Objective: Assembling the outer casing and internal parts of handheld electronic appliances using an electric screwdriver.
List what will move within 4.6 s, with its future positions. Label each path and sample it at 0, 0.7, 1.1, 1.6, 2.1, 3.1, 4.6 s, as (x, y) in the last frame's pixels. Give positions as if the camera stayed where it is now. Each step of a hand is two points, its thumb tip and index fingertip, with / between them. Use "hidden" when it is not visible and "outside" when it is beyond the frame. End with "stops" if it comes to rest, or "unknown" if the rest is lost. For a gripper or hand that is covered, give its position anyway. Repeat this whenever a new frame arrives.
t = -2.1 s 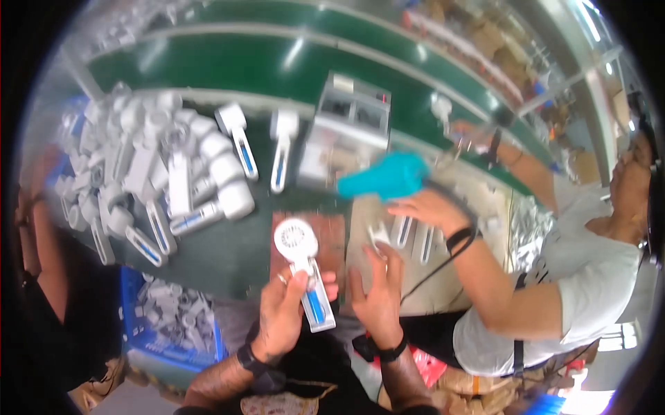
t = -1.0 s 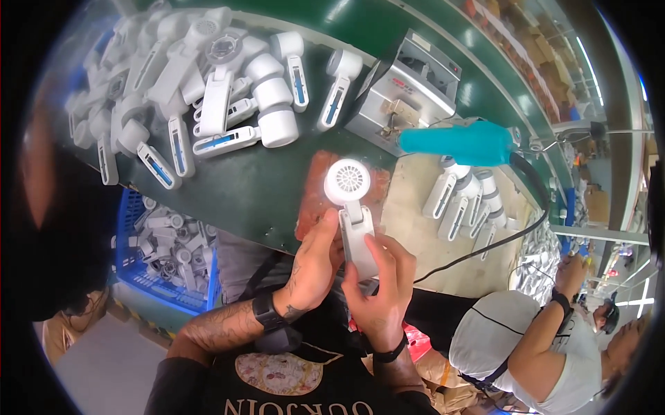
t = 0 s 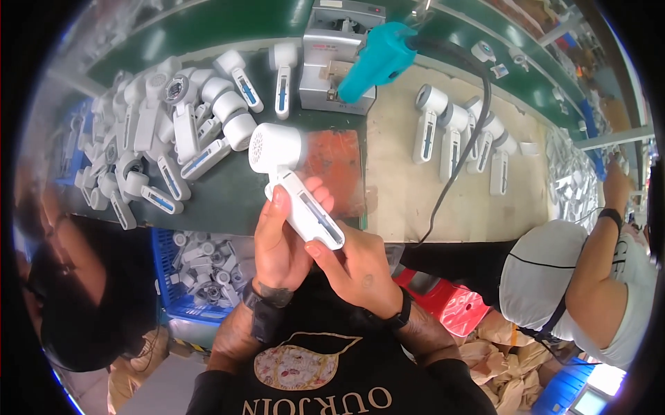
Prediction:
white handheld fan: (294, 182) (324, 158) (337, 159) (367, 155) (354, 155) stops
teal electric screwdriver: (378, 60) (378, 60) (438, 104) (472, 108) (364, 16) (389, 74) (398, 99)
left hand: (273, 191)/(301, 176) (328, 183)/(313, 163) (335, 183)/(330, 154) (352, 167)/(352, 144) (353, 174)/(357, 138) (357, 173)/(354, 144) (348, 165)/(351, 142)
right hand: (306, 247)/(323, 242) (387, 124)/(417, 94) (436, 115)/(437, 87) (497, 120)/(446, 110) (353, 21)/(351, 31) (376, 88)/(372, 98) (394, 110)/(383, 108)

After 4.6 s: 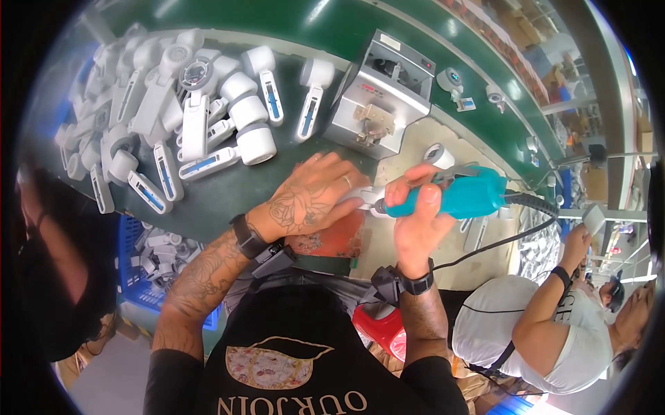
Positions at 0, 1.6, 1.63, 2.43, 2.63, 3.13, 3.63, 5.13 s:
teal electric screwdriver: (449, 195) (446, 286) (449, 288) (473, 247) (475, 239) (456, 206) (452, 212) (458, 174)
white handheld fan: (437, 159) (437, 159) (437, 159) (374, 210) (368, 213) (361, 213) (361, 219) (364, 202)
left hand: (353, 205)/(362, 183) (386, 162)/(382, 141) (411, 182)/(406, 159) (360, 220)/(368, 198) (357, 225)/(362, 200) (351, 219)/(360, 187) (351, 221)/(364, 186) (355, 215)/(361, 184)
right hand: (431, 189)/(411, 171) (432, 305)/(412, 252) (433, 306)/(413, 254) (471, 259)/(440, 212) (469, 253)/(429, 196) (427, 206)/(404, 171) (425, 209)/(403, 171) (435, 160)/(411, 146)

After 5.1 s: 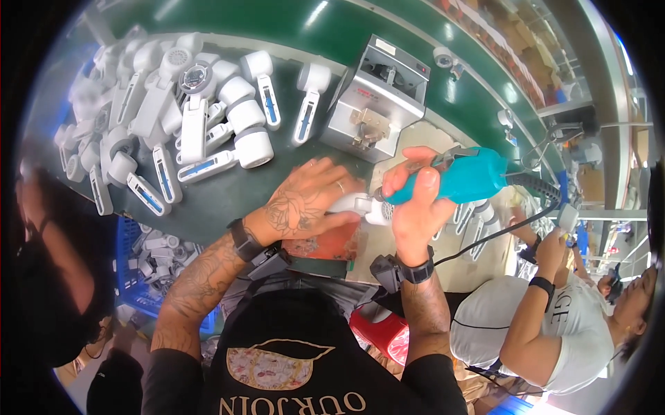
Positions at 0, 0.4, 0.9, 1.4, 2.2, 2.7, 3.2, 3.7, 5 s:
teal electric screwdriver: (452, 178) (441, 173) (454, 127) (462, 163) (444, 207) (493, 259) (460, 277) (441, 297) (429, 110)
white handheld fan: (361, 206) (360, 207) (362, 205) (364, 204) (358, 204) (346, 220) hidden hidden hidden
white handheld fan: hidden hidden hidden hidden hidden hidden hidden (461, 213) (359, 204)
left hand: (352, 219)/(358, 190) (354, 219)/(359, 190) (353, 218)/(359, 188) (350, 210)/(358, 187) (349, 212)/(359, 189) (316, 228)/(315, 201) (71, 126)/(75, 109) (448, 214)/(431, 193) (350, 219)/(360, 189)
right hand: (430, 166)/(407, 152) (418, 166)/(400, 168) (430, 109)/(411, 104) (439, 146)/(413, 138) (418, 204)/(404, 194) (505, 260)/(474, 234) (422, 268)/(419, 247) (414, 301)/(405, 262) (405, 102)/(391, 105)

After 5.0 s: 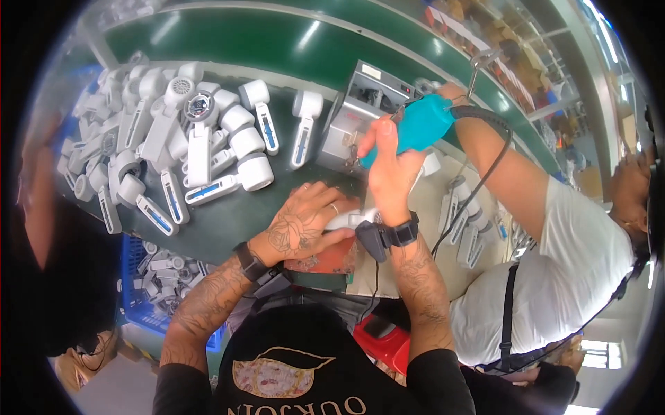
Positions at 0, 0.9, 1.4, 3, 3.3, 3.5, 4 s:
teal electric screwdriver: (412, 129) (421, 187) (420, 126) (483, 276) (463, 276) (448, 284) (449, 304)
white handheld fan: (351, 219) (354, 223) (348, 222) (190, 147) (73, 133) hidden hidden
white handheld fan: (427, 166) (427, 166) (427, 166) (427, 166) (427, 166) (427, 166) (432, 179)
left hand: (347, 235)/(355, 206) (350, 235)/(355, 208) (350, 234)/(357, 207) (188, 181)/(178, 158) (59, 160)/(52, 144) (223, 119)/(216, 85) (412, 188)/(408, 168)
right hand: (389, 123)/(377, 127) (395, 180)/(382, 186) (396, 114)/(383, 116) (501, 273)/(470, 252) (449, 267)/(422, 246) (431, 292)/(421, 260) (429, 307)/(424, 273)

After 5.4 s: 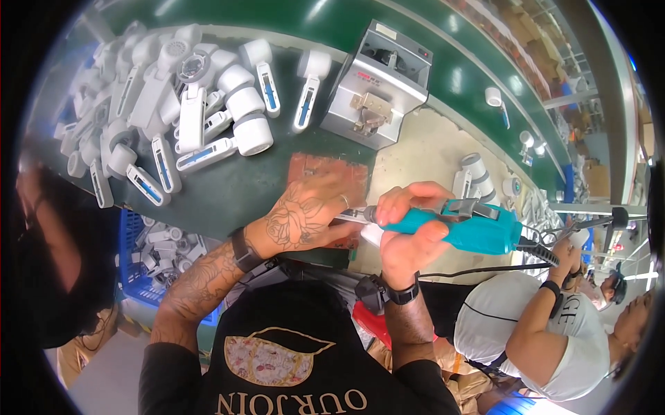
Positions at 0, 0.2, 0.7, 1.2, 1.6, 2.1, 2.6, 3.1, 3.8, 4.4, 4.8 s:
teal electric screwdriver: (457, 226) (456, 226) (456, 225) (456, 223) (457, 224) (478, 170) (437, 92) (444, 156) (450, 124) (460, 149) (449, 183)
white handheld fan: (359, 220) (359, 220) (358, 221) (359, 222) (360, 218) (369, 207) (350, 193) (358, 193) (363, 193) (366, 194) (359, 195)
left hand: (350, 226)/(358, 203) (350, 225)/(359, 202) (350, 225)/(359, 202) (348, 226)/(345, 210) (350, 224)/(351, 205) (357, 209)/(361, 186) (354, 209)/(361, 178) (353, 206)/(361, 178) (352, 205)/(358, 177) (345, 199)/(361, 174) (348, 201)/(360, 178)

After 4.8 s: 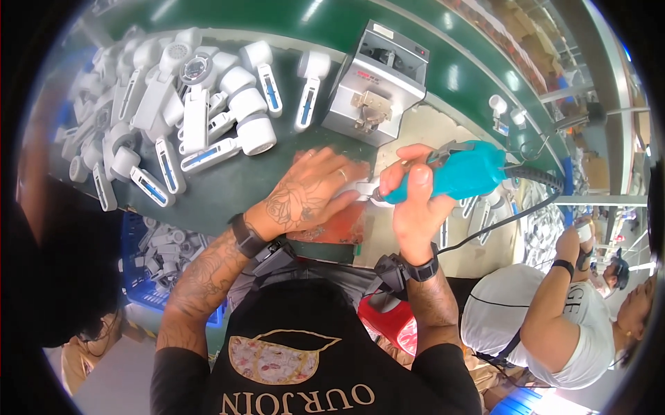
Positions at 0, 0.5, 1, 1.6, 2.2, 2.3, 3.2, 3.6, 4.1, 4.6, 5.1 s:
teal electric screwdriver: (449, 175) (452, 194) (438, 178) (438, 178) (438, 178) (438, 178) (438, 178) (438, 178) (438, 178) (438, 178) (479, 226)
white handheld fan: (362, 191) (366, 189) (324, 137) (295, 143) (308, 152) (308, 152) (305, 152) (304, 152) (287, 149) (321, 168) (371, 195)
green-handled manual screwdriver: hidden hidden hidden (380, 239) (352, 237) (354, 237) (358, 238) (352, 237) (368, 248) hidden hidden
left hand: (350, 197)/(361, 174) (348, 198)/(365, 171) (317, 172)/(313, 148) (297, 176)/(279, 150) (303, 185)/(289, 154) (304, 185)/(289, 154) (301, 183)/(288, 153) (300, 184)/(287, 155) (290, 181)/(272, 152) (306, 196)/(306, 160) (344, 207)/(368, 179)
right hand: (420, 165)/(402, 151) (421, 192)/(405, 167) (394, 249)/(424, 229) (385, 259)/(394, 237) (348, 247)/(359, 229) (348, 246)/(360, 229) (352, 247)/(365, 233) (347, 245)/(360, 231) (370, 259)/(376, 243) (416, 194)/(446, 173) (469, 224)/(458, 190)

